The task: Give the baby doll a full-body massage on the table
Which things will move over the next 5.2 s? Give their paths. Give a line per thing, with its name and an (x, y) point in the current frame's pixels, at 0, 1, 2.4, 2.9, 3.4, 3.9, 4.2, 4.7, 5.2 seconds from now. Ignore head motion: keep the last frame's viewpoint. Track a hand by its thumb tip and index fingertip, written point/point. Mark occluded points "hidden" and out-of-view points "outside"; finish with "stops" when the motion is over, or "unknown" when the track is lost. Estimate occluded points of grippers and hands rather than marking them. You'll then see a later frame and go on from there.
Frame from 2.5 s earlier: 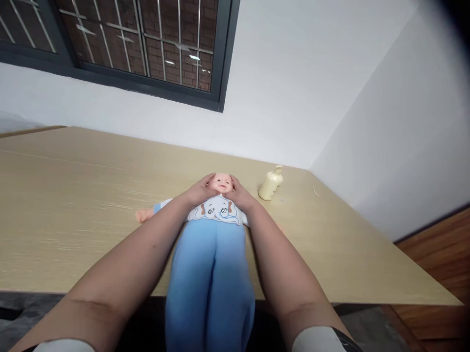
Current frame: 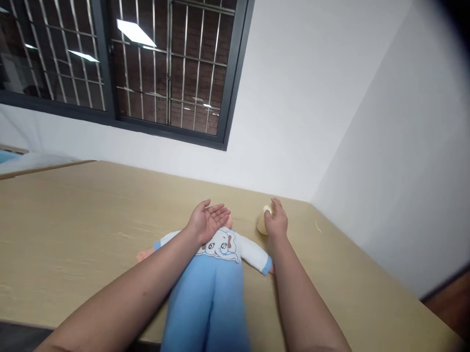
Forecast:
left hand: (212, 201)/(222, 204) (200, 204)/(219, 208) (201, 203)/(219, 208) (204, 204)/(222, 209) (201, 203)/(220, 208) (205, 204)/(223, 210) (203, 204)/(222, 208) stops
right hand: (268, 211)/(272, 199) (195, 257)/(197, 231) (197, 252)/(206, 227) (191, 264)/(200, 223) (200, 250)/(204, 237) (196, 255)/(204, 220) (202, 246)/(208, 229) (193, 263)/(200, 226) (198, 250)/(205, 232)

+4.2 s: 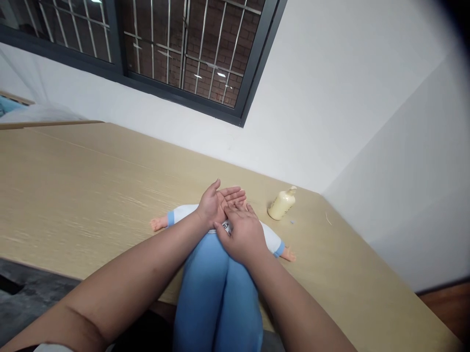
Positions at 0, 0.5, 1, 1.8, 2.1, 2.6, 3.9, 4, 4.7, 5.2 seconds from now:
baby doll in white top and blue pants: (219, 244) (219, 244) (219, 244) (219, 244) (219, 244) (223, 246) (230, 241) stops
left hand: (220, 181)/(239, 188) (221, 180)/(240, 189) (219, 179)/(239, 188) (221, 179)/(241, 189) (227, 184)/(235, 194) (233, 206)/(232, 214) (225, 196)/(228, 203) (225, 196)/(228, 203) (246, 274)/(260, 237) (233, 238)/(232, 207)
right hand: (217, 224)/(224, 207) (209, 239)/(216, 204) (213, 227)/(221, 210) (210, 232)/(217, 206) (232, 216)/(232, 220) (234, 216)/(229, 219) (241, 234)/(241, 206) (243, 236)/(241, 206) stops

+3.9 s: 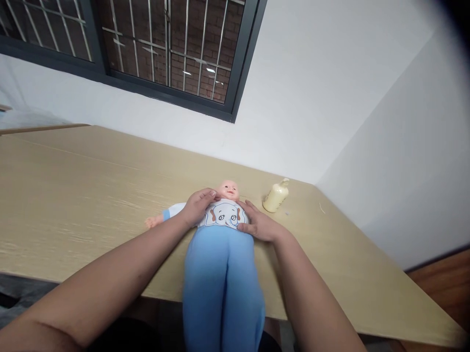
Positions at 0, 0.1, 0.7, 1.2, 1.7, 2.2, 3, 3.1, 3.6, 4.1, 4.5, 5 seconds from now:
left hand: (217, 192)/(221, 199) (218, 192)/(221, 199) (241, 266)/(254, 229) (227, 233)/(226, 202) unknown
right hand: (236, 228)/(235, 201) (237, 230)/(235, 202) (237, 233)/(233, 200) (236, 232)/(232, 203) (216, 239)/(210, 212) (231, 225)/(233, 199) (236, 231)/(231, 201) (236, 232)/(231, 201) (217, 239)/(212, 209) (234, 222)/(235, 199) (238, 230)/(234, 200) (239, 230)/(233, 202)

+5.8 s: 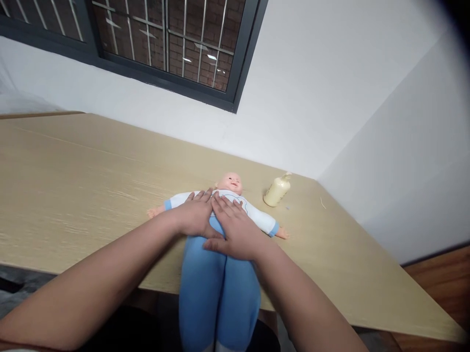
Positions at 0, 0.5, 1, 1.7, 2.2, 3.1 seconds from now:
baby doll in white top and blue pants: (222, 226) (224, 222) (223, 221) (223, 213) stops
left hand: (222, 240)/(221, 195) (215, 220)/(221, 198) (203, 217)/(206, 200) (178, 197)/(171, 191) (173, 188)/(169, 189) (175, 188)/(173, 185)
right hand: (202, 250)/(210, 198) (237, 221)/(234, 197) (246, 212)/(243, 200) (271, 222)/(274, 217) (279, 211)/(282, 214) (278, 212)/(282, 213)

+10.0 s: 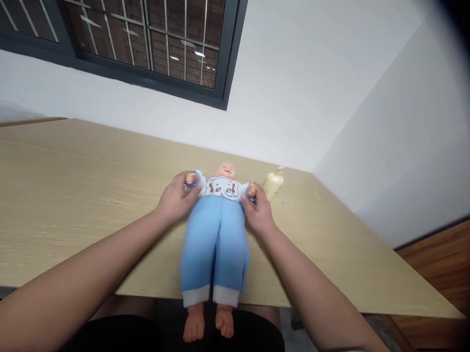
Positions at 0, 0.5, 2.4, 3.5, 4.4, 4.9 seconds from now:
left hand: (199, 188)/(196, 177) (184, 175)/(180, 175) (213, 218)/(218, 191) (185, 181)/(182, 168) (213, 221)/(218, 193) (188, 184)/(181, 171)

